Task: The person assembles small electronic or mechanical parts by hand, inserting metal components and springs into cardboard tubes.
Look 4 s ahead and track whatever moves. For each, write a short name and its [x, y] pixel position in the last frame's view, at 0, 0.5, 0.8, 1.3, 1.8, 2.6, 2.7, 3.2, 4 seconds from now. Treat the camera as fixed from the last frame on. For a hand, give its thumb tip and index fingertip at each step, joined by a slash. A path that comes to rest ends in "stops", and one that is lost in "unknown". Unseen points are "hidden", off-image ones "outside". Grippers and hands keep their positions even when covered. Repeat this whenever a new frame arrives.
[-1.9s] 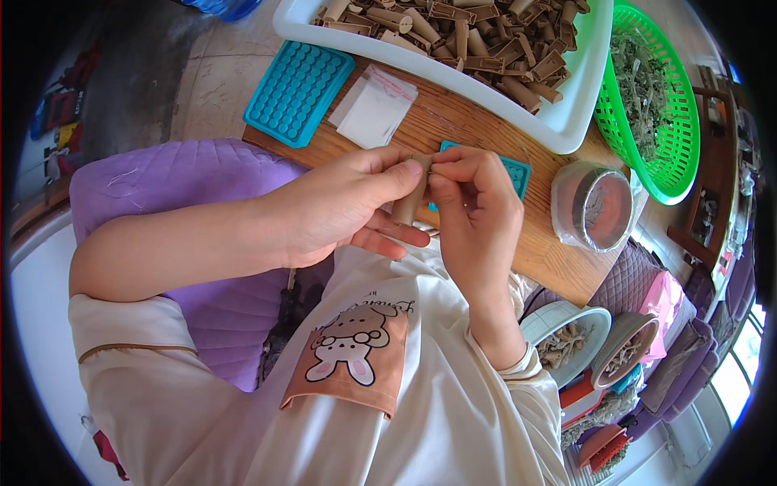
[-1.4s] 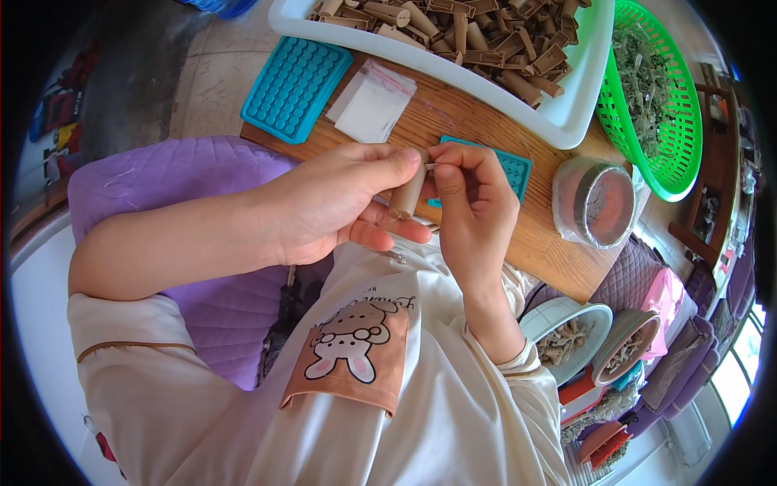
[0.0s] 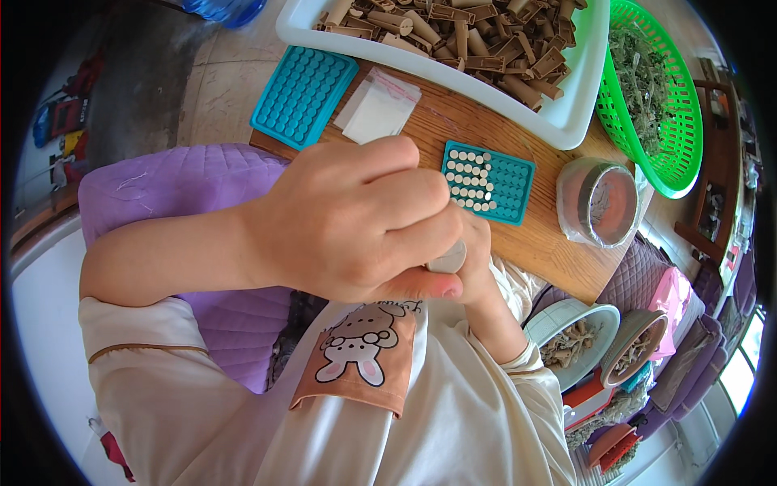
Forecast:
brown cork-shaped tube with wire: [446, 254] [487, 193] [495, 238] hidden hidden hidden hidden hidden hidden
brown half-tube casing: hidden hidden hidden hidden hidden [412, 51] [413, 63] [430, 154] [442, 133]
left hand: [460, 297]/[398, 230] [459, 241]/[434, 193] [442, 248]/[449, 204] [342, 232]/[354, 203] [347, 228]/[359, 202] [421, 64]/[427, 43] [417, 66]/[427, 56] [438, 165]/[444, 151] [451, 136]/[458, 90]
right hand: [396, 243]/[401, 211] [519, 218]/[504, 169] [511, 271]/[490, 195] [552, 297]/[555, 274] [603, 210]/[611, 187] [424, 71]/[447, 72] [449, 87]/[469, 89] [642, 109]/[650, 119] [654, 182]/[619, 107]

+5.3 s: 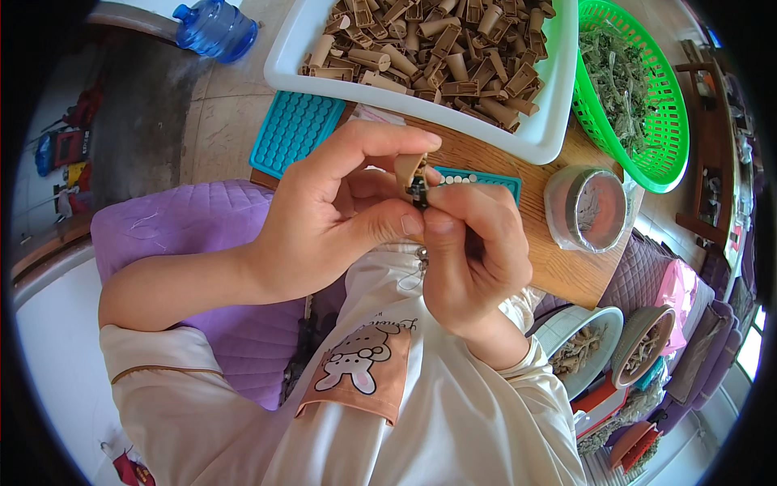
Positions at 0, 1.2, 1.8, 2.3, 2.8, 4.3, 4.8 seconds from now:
brown half-tube casing: [410, 176] [393, 151] [410, 213] [410, 230] [417, 235] [431, 234] [405, 264]
LED module with bundled wire: [419, 193] [387, 138] [410, 200] [413, 210] [421, 219] [423, 228] [412, 246]
silver button battery: hidden hidden hidden hidden [493, 190] [429, 234] [414, 254]
left hand: [422, 229]/[425, 136] [397, 149]/[410, 123] [418, 214]/[429, 185] [421, 223]/[430, 202] [427, 242]/[434, 205] [423, 242]/[439, 221] [416, 254]/[430, 248]
right hand: [422, 201]/[442, 191] [407, 190]/[430, 142] [461, 208]/[468, 186] [494, 191]/[507, 187] [496, 195]/[504, 189] [457, 236]/[474, 232] [459, 240]/[466, 234]

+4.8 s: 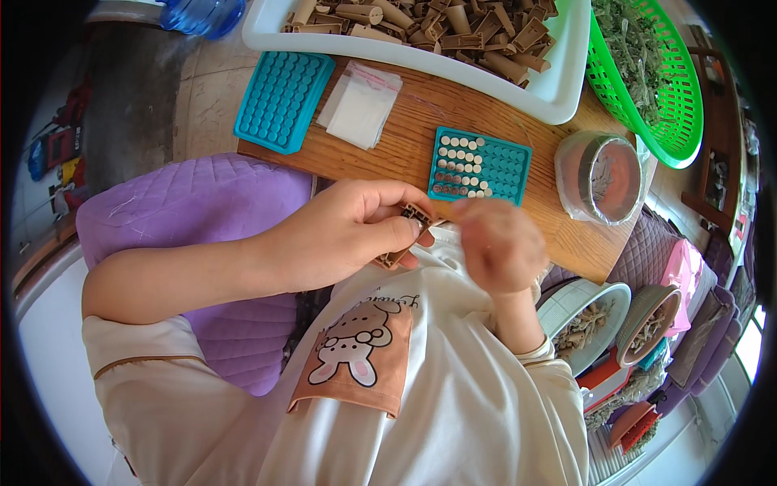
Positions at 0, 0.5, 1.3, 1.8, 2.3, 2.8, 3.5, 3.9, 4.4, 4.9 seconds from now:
brown half-tube casing: [403, 236] [400, 216] [405, 196] [427, 213] [401, 185] [404, 125] [471, 102] [468, 111] [440, 119] [429, 163]
LED module with bundled wire: [412, 215] [410, 194] [405, 195] [424, 209] [410, 164] [403, 101] [486, 116] hidden hidden hidden
silver button battery: [414, 225] [411, 204] hidden hidden hidden [406, 111] hidden hidden hidden hidden
silver button battery: [488, 192] [487, 190] [414, 206] [411, 182] [407, 156] [403, 126] hidden hidden hidden hidden
brown half-tube cover: hidden hidden hidden hidden hidden [509, 87] [498, 114] [465, 131] [440, 129] [437, 167]
left hand: [416, 224]/[432, 217] [411, 205]/[431, 202] [403, 216]/[419, 190] [419, 233]/[440, 218] [411, 175]/[429, 157] [393, 108]/[415, 80] [473, 141]/[478, 73] [482, 166]/[473, 101] [473, 155]/[460, 121] [440, 148]/[462, 140]
right hand: [465, 207]/[474, 202] [490, 181]/[493, 170] [430, 215]/[435, 201] [499, 85]/[508, 70] [515, 43]/[529, 43] [497, 118]/[511, 85] [459, 155]/[485, 118] [416, 147]/[441, 126] [467, 191]/[469, 146] [592, 162]/[597, 155]

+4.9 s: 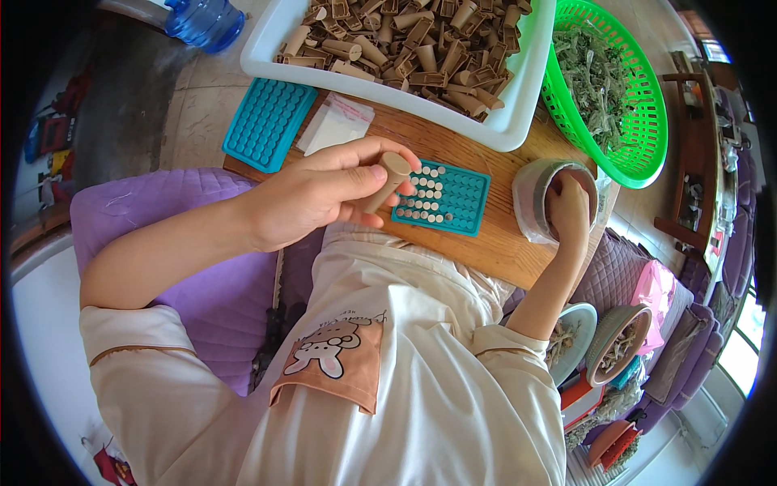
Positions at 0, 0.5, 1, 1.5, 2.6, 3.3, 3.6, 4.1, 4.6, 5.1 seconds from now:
brown half-tube casing: [384, 182] [384, 169] [375, 150] [387, 172] [386, 177] [417, 190] [406, 239] [387, 245] hidden hidden
brown half-tube cover: [390, 186] [391, 171] [382, 150] [394, 173] [393, 178] [422, 195] [413, 240] [397, 245] hidden hidden
small gray switch pin: hidden hidden [514, 173] [415, 160] [405, 158] hidden hidden hidden hidden hidden
left hand: [390, 169]/[414, 164] [374, 132]/[402, 145] [363, 118]/[392, 133] [382, 140]/[402, 147] [379, 147]/[401, 161] [401, 257]/[409, 222] [409, 333]/[420, 182] [419, 291]/[399, 215] [409, 265]/[419, 205] [388, 273]/[405, 244]
right hand: [551, 188]/[556, 182] [573, 187]/[561, 178] [526, 168]/[526, 156] [423, 158]/[429, 153] [407, 159]/[414, 157] [474, 187]/[408, 165] [430, 273]/[381, 212] [390, 266]/[364, 242] [662, 318]/[667, 330] [664, 281]/[674, 276]

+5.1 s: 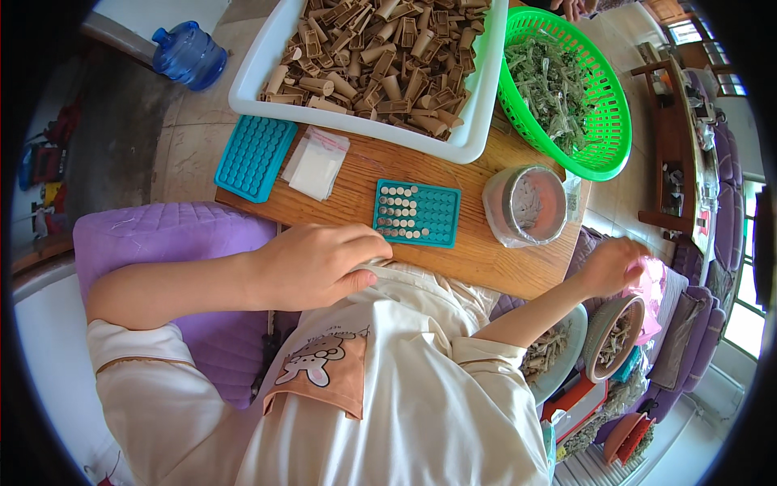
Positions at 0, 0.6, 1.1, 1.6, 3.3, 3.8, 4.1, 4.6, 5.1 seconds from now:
tangled bunch of LED wires: hidden [569, 96] [614, 81] [577, 110] hidden hidden hidden hidden hidden
LED module with bundled wire: hidden hidden hidden hidden hidden hidden hidden [570, 71] [580, 49]
left hand: [367, 281]/[381, 255] [354, 269]/[364, 257] [353, 269]/[359, 257] [345, 267]/[356, 256] [341, 262]/[341, 261] [338, 259]/[339, 257] [336, 259]/[337, 259] [336, 258]/[336, 256] [358, 246]/[364, 225]
right hand: [644, 262]/[652, 254] [564, 94]/[572, 92] [667, 69]/[667, 64] [623, 126]/[620, 120] [617, 92]/[615, 88] [612, 84]/[609, 76] [593, 133]/[588, 120] [563, 55]/[564, 61] [578, 59]/[580, 45]

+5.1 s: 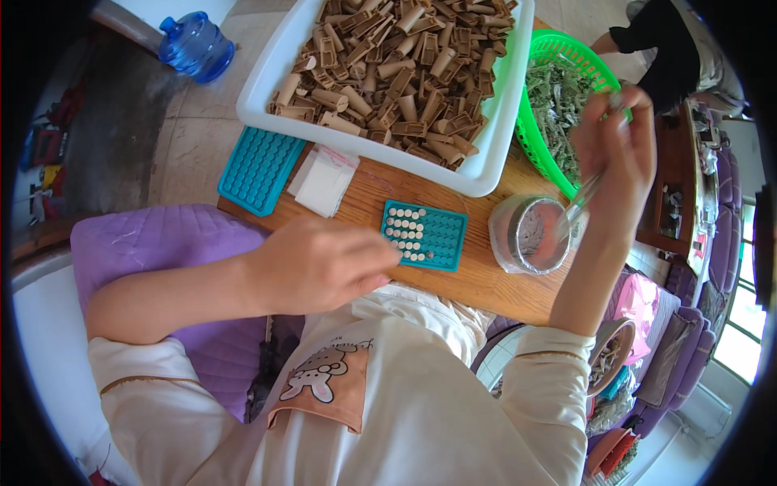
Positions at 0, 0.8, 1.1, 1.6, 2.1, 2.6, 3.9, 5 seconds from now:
LED module with bundled wire: [618, 106] [385, 209] [393, 217] [433, 209] [461, 209] hidden [404, 226] [365, 173]
brown half-tube casing: hidden hidden hidden hidden hidden [376, 235] [389, 215] [369, 182]
left hand: [372, 278]/[379, 257] [379, 217]/[384, 201] [389, 220]/[386, 207] [403, 120]/[385, 106] [383, 109]/[393, 99] [391, 245]/[389, 254] [389, 243]/[402, 190] [366, 167]/[390, 142]
right hand: [615, 118]/[617, 100] [394, 218]/[400, 204] [397, 228]/[403, 211] [436, 219]/[444, 197] [461, 226]/[467, 210] [395, 271]/[400, 251] [398, 236]/[409, 232] [381, 219]/[413, 168]

